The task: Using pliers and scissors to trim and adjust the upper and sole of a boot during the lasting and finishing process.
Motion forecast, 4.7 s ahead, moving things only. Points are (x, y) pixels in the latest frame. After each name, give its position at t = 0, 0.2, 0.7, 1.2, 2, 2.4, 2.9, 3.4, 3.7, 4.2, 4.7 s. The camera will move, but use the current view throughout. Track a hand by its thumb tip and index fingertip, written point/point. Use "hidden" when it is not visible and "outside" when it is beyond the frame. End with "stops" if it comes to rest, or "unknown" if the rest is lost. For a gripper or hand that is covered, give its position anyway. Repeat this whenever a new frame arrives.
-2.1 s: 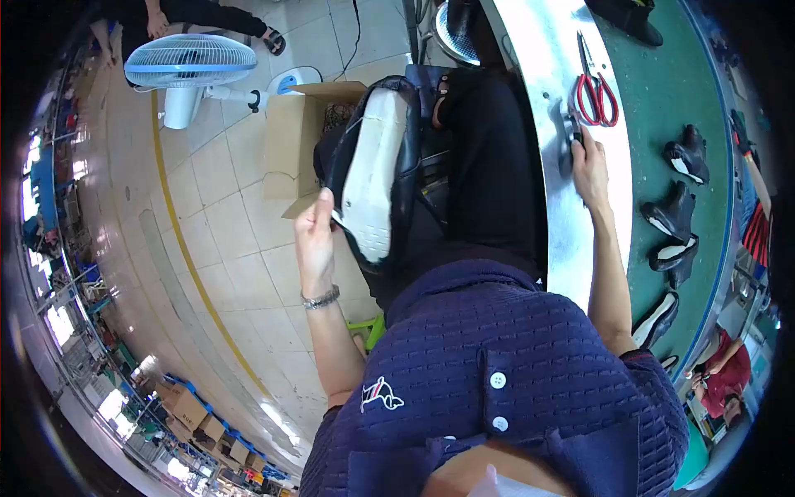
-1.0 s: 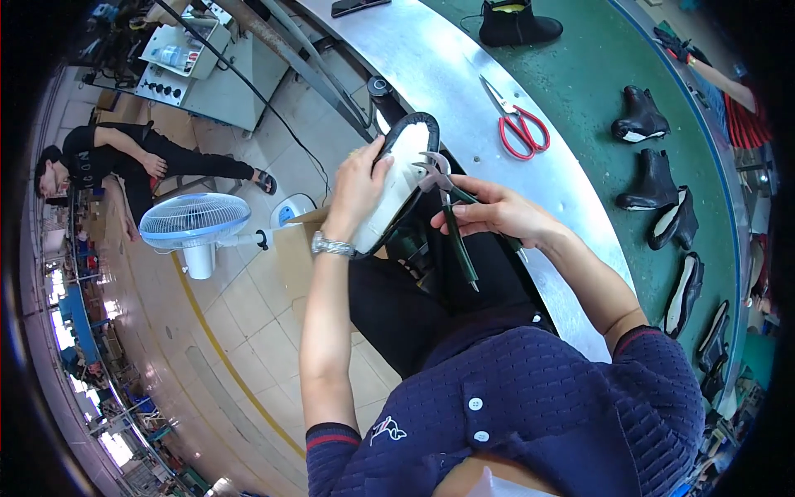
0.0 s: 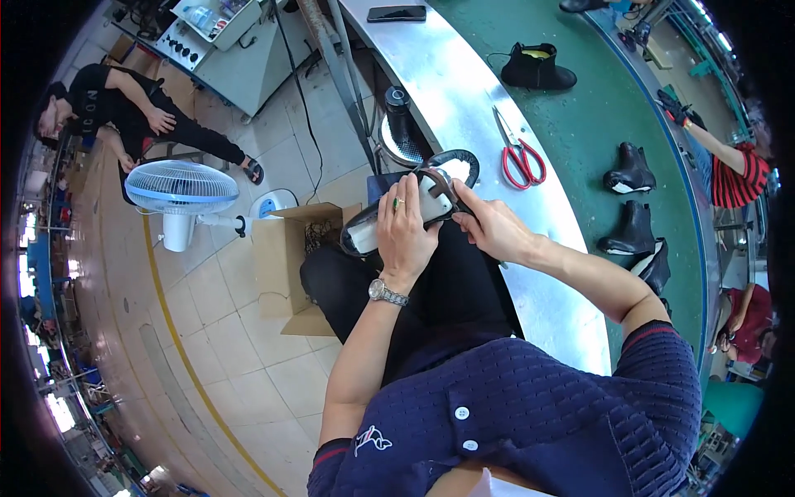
black leather ankle boot with white insole: (412, 201) (414, 199) (404, 201) (403, 197) (401, 194) (401, 192) (398, 188) (397, 190) (389, 189) (392, 210) (377, 262)
green-handled lasting pliers: (455, 199) (456, 187) (441, 141) (447, 142) (420, 154) (419, 157) (406, 180) (393, 184) (381, 192) (416, 140) (382, 278)
left hand: (431, 223)/(410, 175) (431, 221)/(410, 176) (433, 210)/(415, 173) (431, 207)/(411, 172) (425, 203)/(407, 175) (404, 212)/(384, 179) (401, 208)/(390, 186) (385, 230)/(362, 195) (385, 230)/(353, 193) (380, 244)/(339, 189) (362, 296)/(363, 293)
right hand: (459, 218)/(452, 179) (475, 207)/(457, 172) (445, 170)/(438, 129) (448, 167)/(445, 131) (438, 180)/(423, 136) (441, 184)/(417, 142) (430, 195)/(404, 153) (416, 205)/(392, 163) (402, 211)/(383, 169) (436, 166)/(425, 130) (416, 288)/(379, 265)

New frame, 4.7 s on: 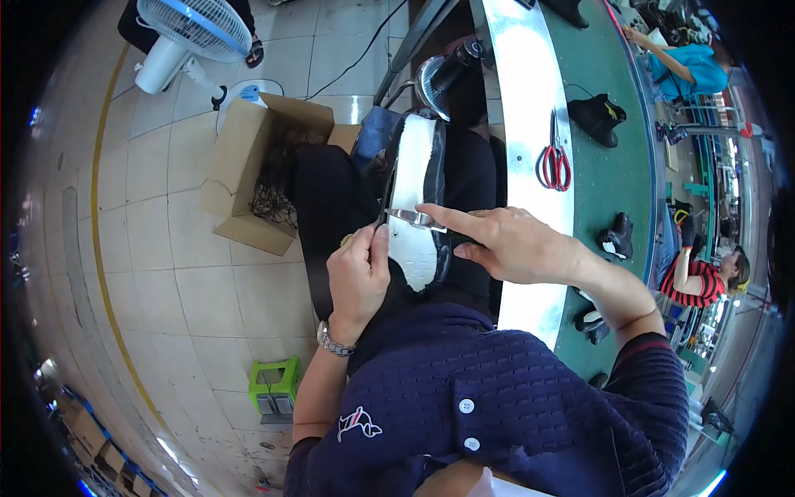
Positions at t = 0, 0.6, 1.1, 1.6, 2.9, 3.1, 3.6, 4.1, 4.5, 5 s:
green-handled lasting pliers: (429, 222) (432, 238) (422, 133) (408, 139) (426, 199) (447, 233) (439, 257) (413, 235) (402, 247) (433, 271)
left hand: (382, 233)/(379, 229) (387, 185)/(398, 164) (413, 188)/(398, 159) (409, 187)/(392, 155) (418, 221)/(393, 166) (372, 207)/(406, 189) (402, 225)/(397, 190) (419, 244)/(395, 198) (413, 254)/(399, 212) (387, 232)/(391, 197)
right hand: (465, 250)/(431, 206) (463, 254)/(427, 217) (448, 167)/(408, 120) (448, 161)/(406, 124) (458, 220)/(419, 174) (490, 243)/(438, 213) (479, 245)/(424, 249) (466, 228)/(396, 213) (455, 233)/(398, 211) (478, 250)/(417, 262)

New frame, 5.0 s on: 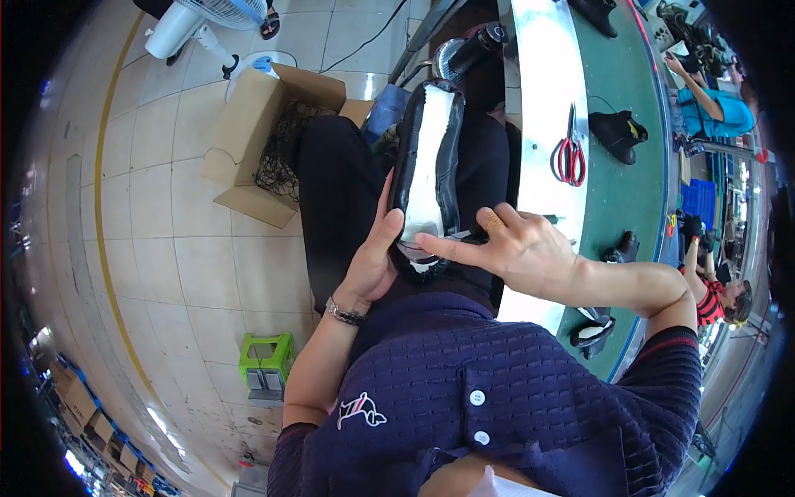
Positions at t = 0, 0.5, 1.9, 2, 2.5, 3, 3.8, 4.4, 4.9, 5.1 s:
black leather ankle boot with white insole: (426, 180) (427, 178) (434, 173) (433, 178) (430, 179) (437, 179) (477, 198) (416, 220) (445, 223) (454, 221)
green-handled lasting pliers: (437, 251) (412, 205) (422, 258) (407, 289) (431, 178) (531, 112) (518, 227) (520, 272) (504, 282) (507, 284)
left hand: (393, 206)/(401, 172) (417, 222)/(390, 172) (440, 276)/(399, 178) (440, 277)/(399, 186) (428, 249)/(408, 175) (455, 179)/(432, 147) (479, 181)/(446, 144) (408, 318)/(382, 173) (433, 244)/(413, 157) (462, 191)/(438, 174)
right hand: (487, 235)/(422, 240) (458, 224)/(405, 185) (462, 266)/(411, 252) (461, 279)/(409, 276) (464, 200)/(420, 155) (523, 143)/(505, 112) (519, 265)/(540, 206) (503, 281)/(494, 272) (488, 265)/(475, 291) (493, 266)/(487, 299)

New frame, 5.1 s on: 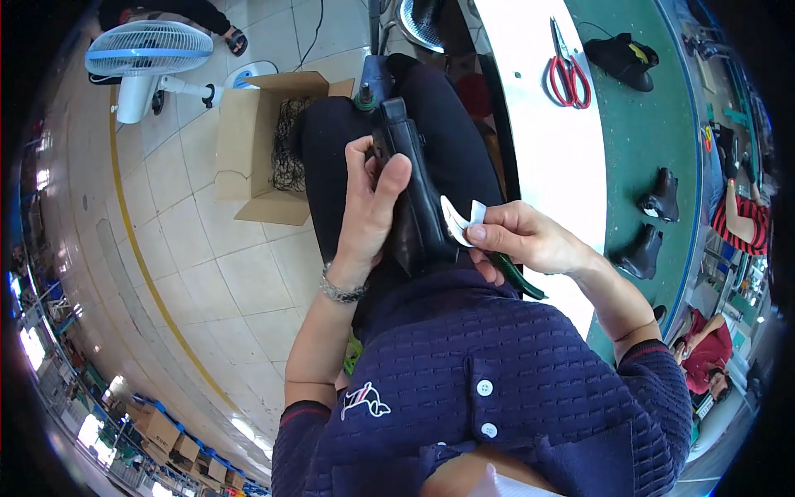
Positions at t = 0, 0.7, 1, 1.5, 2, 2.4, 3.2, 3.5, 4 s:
black leather ankle boot with white insole: (412, 189) (416, 206) (406, 193) (462, 150) (661, 160) (649, 172) stops
black lace-up boot on yellow last: (621, 60) (621, 60) (621, 60) (621, 60) (621, 60) (627, 72) (512, 131) (408, 145) (336, 186)
green-handled lasting pliers: (488, 248) (492, 257) (508, 207) (563, 186) (563, 186) (563, 186) (563, 186) (558, 182) (551, 178)
left hand: (400, 156)/(390, 142) (411, 169)/(398, 156) (399, 157)/(384, 141) (348, 27)/(478, 63) (656, 397)/(659, 381) (707, 398)/(703, 384) (494, 193)/(468, 91) (421, 227)/(376, 113) (298, 164)/(327, 158)
right hand: (468, 230)/(477, 267) (455, 250)/(501, 280) (487, 195)/(502, 220) (533, 261)/(543, 170) (654, 187)/(663, 190) (615, 63)/(625, 64) (627, 58)/(605, 68) (478, 14)/outside (548, 194)/(563, 172)

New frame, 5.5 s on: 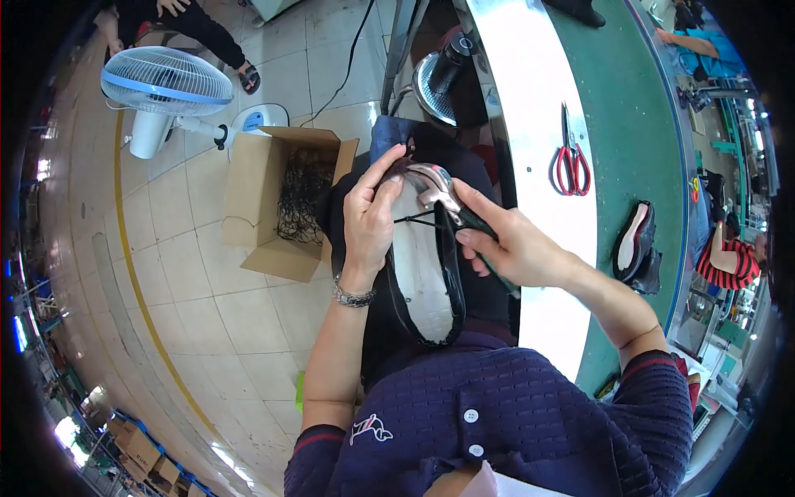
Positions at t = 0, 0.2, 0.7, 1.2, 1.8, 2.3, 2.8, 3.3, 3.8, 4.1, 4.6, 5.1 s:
black lace-up boot on yellow last: (422, 255) (422, 254) (422, 253) (423, 253) (412, 254) (412, 254) (419, 251) (409, 247) (409, 247) (454, 199) (458, 162) (448, 173)
green-handled lasting pliers: (457, 216) (455, 203) (428, 183) (415, 161) (546, 230) (546, 235) (546, 235) (546, 235) (546, 235) (549, 225) (572, 236) (550, 207)
red-handled scissors: (570, 157) (570, 157) (570, 157) (570, 157) (570, 157) (560, 185) (473, 310) (472, 310) (577, 185) (585, 183) stops
left hand: (398, 176)/(404, 150) (393, 165)/(401, 146) (396, 170)/(403, 149) (396, 186)/(398, 149) (404, 219)/(396, 209) (388, 214)/(384, 216) (396, 216)/(393, 217) (291, 295)/(280, 286) (394, 253)/(387, 217) (501, 215)/(497, 173) (497, 136)/(480, 131) (477, 210)/(490, 139)
right hand: (464, 235)/(452, 180) (475, 230)/(457, 178) (464, 207)/(438, 145) (451, 203)/(417, 146) (541, 238)/(553, 217) (565, 202)/(550, 200) (489, 297)/(463, 325) (454, 308)/(453, 325) (570, 199)/(581, 187) (534, 235)/(551, 217) (554, 236)/(545, 211) (527, 209)/(519, 166)

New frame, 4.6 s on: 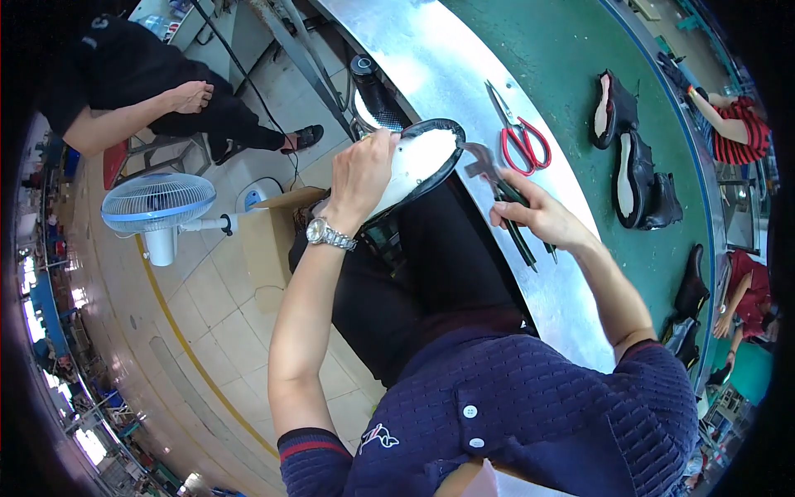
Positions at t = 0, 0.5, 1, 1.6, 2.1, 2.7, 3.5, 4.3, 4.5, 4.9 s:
black lace-up boot on yellow last: (395, 174) (387, 189) (386, 187) (387, 177) (383, 177) (380, 179) (384, 165) (380, 168) (382, 169) (389, 186)
green-handled lasting pliers: (504, 195) (456, 181) (445, 140) (432, 108) (403, 113) (381, 125) (351, 151) (320, 173) (318, 183) (370, 130)
left hand: (398, 139)/(387, 142) (416, 212)/(385, 148) (411, 205)/(392, 163) (411, 194)/(388, 156) (410, 188)/(381, 152) (406, 183)/(375, 152) (385, 194)/(360, 163) (361, 218)/(333, 184) (361, 230)/(304, 187) (363, 243)/(293, 186)
right hand: (497, 202)/(486, 181) (450, 191)/(431, 154) (461, 164)/(424, 127) (435, 144)/(419, 104) (422, 136)/(406, 94) (413, 151)/(387, 106) (400, 167)/(362, 123) (377, 196)/(343, 147) (372, 202)/(333, 152) (408, 149)/(383, 117)

